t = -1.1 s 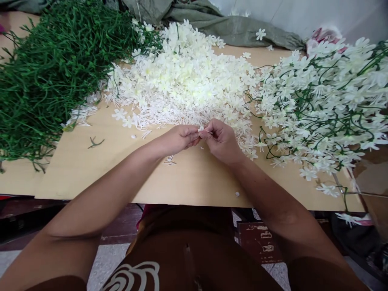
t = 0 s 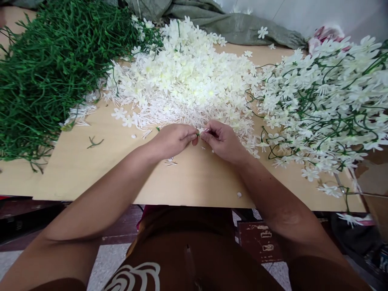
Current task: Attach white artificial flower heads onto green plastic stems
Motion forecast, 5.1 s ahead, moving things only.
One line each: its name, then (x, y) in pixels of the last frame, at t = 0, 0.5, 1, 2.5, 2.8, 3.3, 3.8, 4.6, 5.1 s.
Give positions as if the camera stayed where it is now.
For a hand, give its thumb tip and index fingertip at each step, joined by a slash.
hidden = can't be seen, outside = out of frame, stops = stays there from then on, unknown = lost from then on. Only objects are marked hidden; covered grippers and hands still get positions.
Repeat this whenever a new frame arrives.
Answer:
green plastic stem: (197, 133) (196, 130) (196, 134) (170, 104) (177, 106) (181, 112) (190, 121) (193, 118) (190, 116)
white flower head: (204, 130) (201, 127) (201, 132) (182, 122) (150, 130) (170, 142) (181, 156) (186, 153) (190, 150)
left hand: (194, 137)/(193, 146) (201, 132)/(193, 143) (201, 138)/(192, 147) (179, 109)/(183, 102) (180, 108)/(182, 114) (197, 122)/(188, 123) (197, 129)/(197, 130) (208, 125)/(199, 128) (196, 123)/(189, 128)
right hand: (201, 134)/(207, 139) (198, 130)/(205, 134) (194, 140)/(205, 141) (214, 136)/(205, 134) (214, 129)/(209, 134) (233, 113)/(235, 117) (225, 120)/(223, 122) (204, 129)/(209, 121) (210, 123)/(208, 124)

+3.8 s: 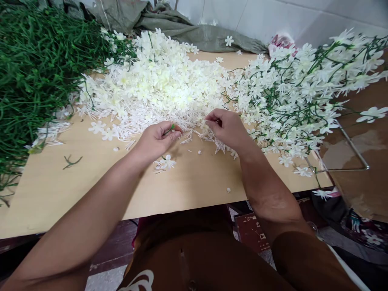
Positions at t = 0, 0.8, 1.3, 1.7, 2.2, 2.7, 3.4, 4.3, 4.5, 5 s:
green plastic stem: (173, 128) (175, 124) (172, 123) (170, 122) (170, 123) (170, 123) (173, 126) (174, 125) (173, 124) (181, 129)
white flower head: (168, 162) (173, 160) (176, 156) (175, 154) (175, 155) (176, 154) (175, 159) (172, 160) (173, 159) (169, 162)
left hand: (180, 134)/(181, 135) (190, 130)/(182, 133) (179, 129)/(172, 134) (179, 128)/(173, 133) (181, 129)/(176, 133) (180, 129)/(175, 133) (184, 130)/(183, 130) (187, 133)/(181, 133) (185, 132)/(181, 131) (187, 128)/(182, 143)
right hand: (207, 123)/(205, 125) (186, 134)/(191, 126) (192, 127)/(190, 128) (192, 126)/(195, 129) (190, 128)/(192, 132) (192, 127)/(194, 130) (188, 130)/(194, 129) (182, 132)/(190, 132) (181, 131)/(193, 138) (190, 125)/(200, 136)

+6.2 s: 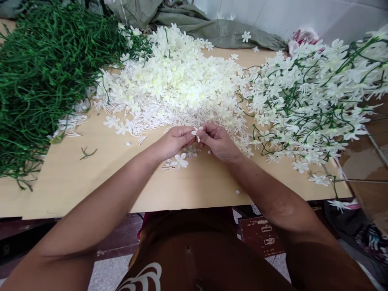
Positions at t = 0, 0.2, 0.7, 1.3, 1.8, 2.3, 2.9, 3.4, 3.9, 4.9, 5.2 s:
white flower head: (181, 161) (183, 163) (183, 163) (178, 163) (181, 163) (171, 161) (170, 164) (175, 165) (180, 160) hidden hidden
left hand: (208, 133)/(185, 144) (209, 136)/(186, 147) (211, 134)/(191, 145) (205, 136)/(185, 146) (196, 139)/(186, 147) (199, 136)/(184, 145) (201, 142)/(186, 148) (202, 138)/(187, 147) (195, 131)/(189, 141) (196, 130)/(193, 138) (195, 130)/(193, 137)
right hand: (195, 132)/(200, 140) (194, 136)/(200, 141) (197, 131)/(202, 141) (196, 138)/(202, 143) (196, 139)/(203, 142) (193, 139)/(198, 144) (192, 142)/(201, 146) (196, 139)/(202, 142) (197, 138)/(200, 141) outside (221, 152)/(227, 139)

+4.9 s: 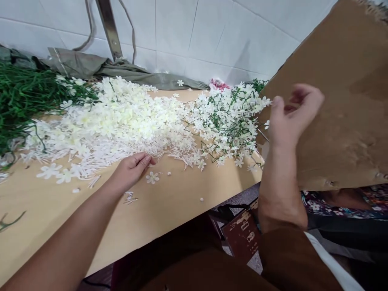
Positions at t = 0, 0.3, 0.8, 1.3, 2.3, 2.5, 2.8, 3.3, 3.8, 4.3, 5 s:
green plastic stem: hidden hidden hidden hidden hidden outside outside (90, 159) (150, 163) (132, 164) (139, 164)
white flower head: (152, 177) (152, 177) (152, 177) (152, 177) (152, 177) (152, 177) (152, 177) (152, 177) (152, 177) (152, 177) (161, 169)
left hand: (153, 158)/(154, 164) (152, 157)/(153, 164) (153, 159)/(155, 165) (152, 159)/(155, 165) outside outside unknown
right hand: (277, 98)/(289, 86) (181, 170)/(183, 157) (186, 139)/(184, 142) (194, 130)/(199, 131) (218, 149)/(219, 148) (218, 150)/(219, 147) (212, 153)/(215, 151) (208, 154)/(210, 152) (199, 162)/(201, 161) (165, 170)/(164, 176) (167, 163)/(170, 165)

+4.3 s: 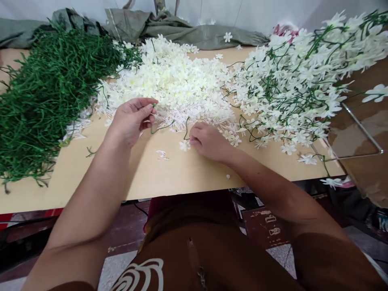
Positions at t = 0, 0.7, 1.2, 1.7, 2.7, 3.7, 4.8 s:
white flower head: (185, 145) (190, 136) (183, 125) (184, 126) (183, 129) (185, 125) (187, 129)
left hand: (159, 106)/(156, 104) (188, 138)/(187, 139) (188, 126)/(181, 127) (188, 125)/(181, 125) (190, 129)/(181, 127) (191, 126)/(181, 128) (183, 129)/(179, 131)
right hand: (194, 139)/(192, 144) (197, 130)/(200, 132) (189, 121)/(193, 125) (188, 122)/(189, 128) (186, 126)/(186, 134) (185, 124)/(190, 126) (184, 130)/(190, 133)

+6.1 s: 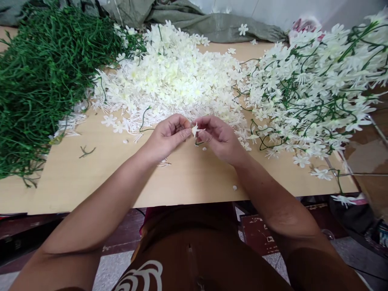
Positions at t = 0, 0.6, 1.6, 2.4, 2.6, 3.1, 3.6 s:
green plastic stem: (173, 128) (172, 128) (169, 121) (188, 133) (190, 134) (192, 136) (190, 139)
white flower head: (195, 130) (197, 133) (196, 139) (200, 132) (199, 133) (198, 137) (196, 140)
left hand: (193, 132)/(187, 131) (194, 135)/(189, 135) (155, 120)/(154, 120) (195, 132)/(187, 142) (197, 136)/(189, 147) (199, 135)/(188, 148) (200, 138)/(187, 149)
right hand: (199, 133)/(196, 128) (189, 142)/(197, 133) (190, 142)/(196, 141) (199, 132)/(204, 134) (196, 134)/(204, 137) (192, 140)/(203, 139) (192, 146)/(200, 142)

